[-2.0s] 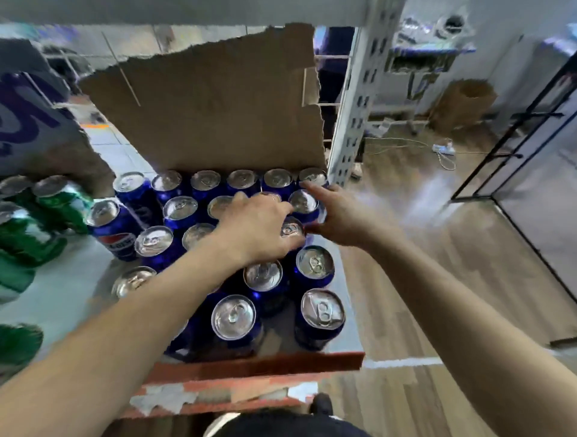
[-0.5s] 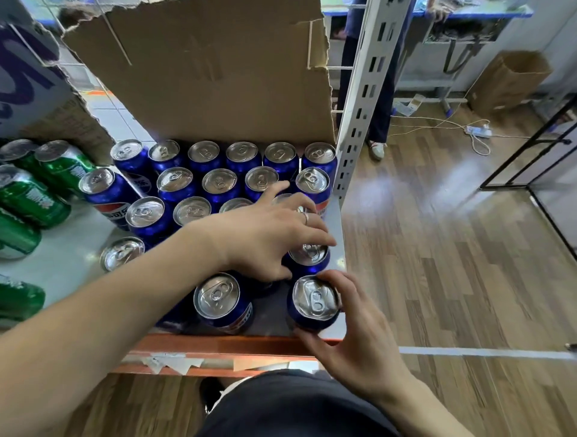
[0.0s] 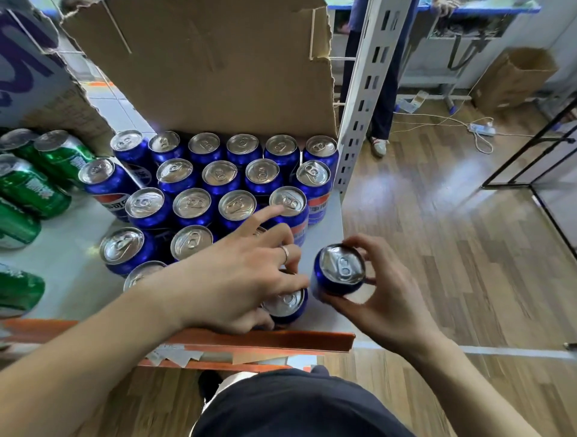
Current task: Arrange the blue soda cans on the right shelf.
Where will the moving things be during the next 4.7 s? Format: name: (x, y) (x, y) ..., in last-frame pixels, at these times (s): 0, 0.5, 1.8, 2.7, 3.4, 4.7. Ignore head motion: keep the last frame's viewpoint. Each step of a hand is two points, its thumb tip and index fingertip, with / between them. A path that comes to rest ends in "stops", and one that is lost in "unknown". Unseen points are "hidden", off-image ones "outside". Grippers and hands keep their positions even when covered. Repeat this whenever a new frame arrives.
dented blue soda can: (339, 271) (331, 295) stops
blue soda can: (288, 213) (288, 215) (312, 227) stops
blue soda can: (107, 186) (107, 186) (107, 186) (107, 186) (107, 186) (148, 179)
left hand: (269, 327)/(297, 283) (302, 219)/(278, 172) (278, 190)/(269, 157) (220, 184)/(225, 159) (208, 166)/(213, 143) (145, 190)/(141, 165)
right hand: (321, 299)/(344, 242) (333, 220)/(344, 187) (325, 198)/(318, 169) (269, 185)/(271, 155) (247, 172)/(251, 149) (169, 179)/(174, 160)

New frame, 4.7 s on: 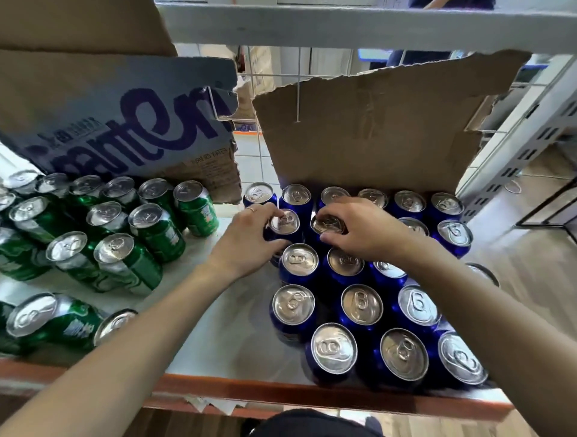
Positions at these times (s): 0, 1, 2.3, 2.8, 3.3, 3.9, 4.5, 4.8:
blue soda can: (478, 278) hidden (462, 288) (463, 298) (454, 298) (462, 292) (470, 286) (470, 286)
blue soda can: (414, 312) (414, 312) (414, 312) (414, 312) (415, 312) (416, 296) (423, 282) (423, 285)
blue soda can: (293, 313) (293, 313) (301, 270) (277, 267) stops
blue soda can: (298, 266) (237, 252) (249, 232) stops
blue soda can: (345, 267) (345, 267) (345, 267) hidden hidden hidden hidden (321, 270)
blue soda can: (388, 272) (388, 272) (388, 272) (388, 272) (389, 270) (368, 273) (380, 277) (377, 278)
left hand: (287, 244)/(282, 218) (246, 245)/(234, 220) (302, 286)/(295, 239) (399, 282)/(392, 248) (400, 276)/(409, 250) (370, 274)/(391, 253) (394, 279)/(392, 249) (394, 280)/(391, 246)
right hand: (319, 235)/(316, 215) (315, 235)/(311, 216) (469, 302)/(465, 260) (434, 310)/(428, 265) (427, 323)/(399, 277) (426, 310)/(407, 276) (427, 292)/(411, 234) (424, 297)/(412, 249)

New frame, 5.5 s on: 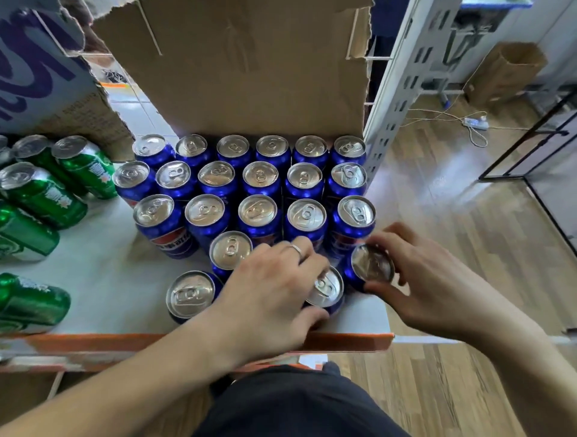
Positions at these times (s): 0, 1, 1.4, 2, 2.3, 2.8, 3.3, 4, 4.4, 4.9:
blue soda can: (323, 291) (307, 262) (306, 259) (305, 262) (304, 264) stops
blue soda can: hidden (269, 299) (272, 300) (265, 266) stops
blue soda can: (194, 298) hidden hidden (161, 306) (147, 299) (145, 283) (153, 271) (160, 263) (159, 265) (171, 267)
blue soda can: (232, 256) (231, 255) (224, 257) (199, 267) (190, 269) (200, 266) (193, 266) (203, 264) (209, 266) (209, 266)
left hand: (326, 319)/(317, 275) (243, 270)/(238, 248) (224, 276)/(219, 261) (188, 292)/(183, 245) (149, 301)/(134, 254) (145, 307)/(156, 251) (150, 297)/(135, 244) (156, 289)/(142, 239) (127, 245)/(147, 211) (139, 234)/(172, 218)
right hand: (363, 289)/(361, 250) (277, 335)/(267, 274) (275, 329)/(260, 272) (238, 285)/(253, 234) (161, 265)/(205, 226) (189, 278)/(184, 247) (174, 288)/(179, 246) (183, 284)/(182, 242) (432, 242)/(425, 212) (379, 220)/(361, 205)

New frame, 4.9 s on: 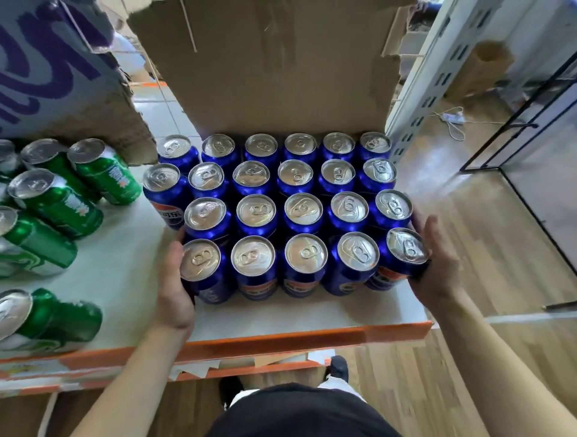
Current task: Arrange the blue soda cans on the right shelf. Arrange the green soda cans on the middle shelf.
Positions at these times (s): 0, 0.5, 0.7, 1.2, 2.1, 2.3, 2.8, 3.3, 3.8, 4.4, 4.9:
left hand: (182, 238)/(209, 220) (162, 172)/(169, 174) (146, 172)/(165, 173) (154, 159)/(180, 163) (174, 267)/(175, 244) (271, 295)/(176, 259) (269, 296)/(221, 234) (269, 286)/(261, 247) (201, 395)/(180, 302) outside outside
right hand: (424, 211)/(395, 198) (402, 170)/(374, 163) (408, 164)/(381, 159) (406, 160)/(377, 157) (421, 251)/(424, 221) (346, 297)/(424, 244) (345, 284)/(433, 228) (345, 283)/(360, 241) (238, 389)/(224, 306) outside outside

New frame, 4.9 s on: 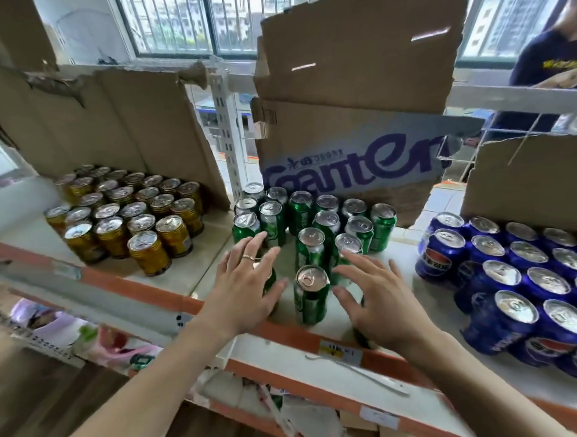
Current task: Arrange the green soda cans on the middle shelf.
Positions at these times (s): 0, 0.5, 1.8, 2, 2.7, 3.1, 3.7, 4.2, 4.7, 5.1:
green soda can: (259, 285) (259, 285) (259, 285) (259, 285) (259, 285) (259, 285) (260, 283) (267, 257) (268, 241) (268, 240)
green soda can: (311, 294) (311, 294) (311, 294) (311, 294) (311, 294) (311, 294) (316, 294) (306, 274) (301, 257) (301, 257)
green soda can: (358, 234) hidden (354, 224) (360, 231) (384, 242) (384, 240) (365, 227) stops
green soda can: (345, 255) (345, 255) (345, 255) (345, 255) (352, 258) (354, 238) (345, 223) stops
green soda can: (310, 247) (311, 247) (296, 225) (296, 224) (295, 218) stops
left hand: (286, 278)/(278, 245) (321, 252)/(310, 220) (301, 224)/(305, 199) (322, 236)/(333, 205) (357, 255)/(372, 233) (364, 235)/(366, 215) (265, 288)/(277, 262) (267, 253)/(271, 237) (267, 242)/(274, 217) (270, 246)/(270, 212)
right hand: (332, 287)/(328, 266) (338, 229)/(332, 215) (336, 210)/(346, 206) (369, 224)/(365, 210) (378, 251)/(380, 226) (381, 241)/(388, 221) (302, 304)/(297, 264) (296, 277)/(293, 247) (288, 256)/(285, 220) (344, 324)/(360, 277)

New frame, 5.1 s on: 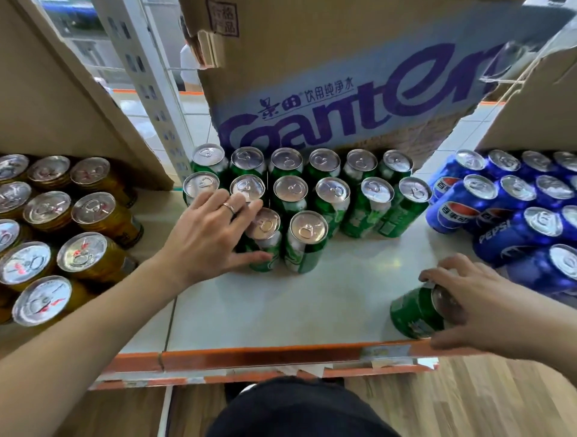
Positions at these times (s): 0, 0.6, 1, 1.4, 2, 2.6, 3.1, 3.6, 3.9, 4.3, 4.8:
green soda can: (262, 238) (246, 241) (240, 236) (240, 236) (240, 236) (240, 236) (247, 236) (247, 235) (245, 234) (243, 227) hidden
green soda can: (306, 241) (306, 241) (306, 241) (295, 240) stops
green soda can: (426, 310) (349, 246) (335, 240) stops
green soda can: (404, 206) (404, 206) (404, 206) (404, 206) (409, 206) (375, 238) (374, 238) (375, 232) (380, 230) (377, 225) hidden
left hand: (271, 249)/(253, 195) (259, 251)/(232, 205) (228, 223)/(196, 181) (277, 262)/(290, 230) (285, 256)/(285, 220) (233, 242)/(200, 223) (256, 262)/(175, 224) (248, 247)/(234, 215) (260, 251)/(234, 225) (304, 246)/(289, 224) (306, 249)/(302, 224)
right hand: (417, 347)/(404, 267) (339, 263)/(339, 216) (328, 270)/(337, 202) (329, 274)/(351, 238) (401, 212)/(415, 185) (368, 254)/(380, 212) (329, 271)/(387, 224) (328, 263)/(361, 217) (319, 263)/(349, 224) (342, 251)/(340, 210) (338, 255)/(334, 210)

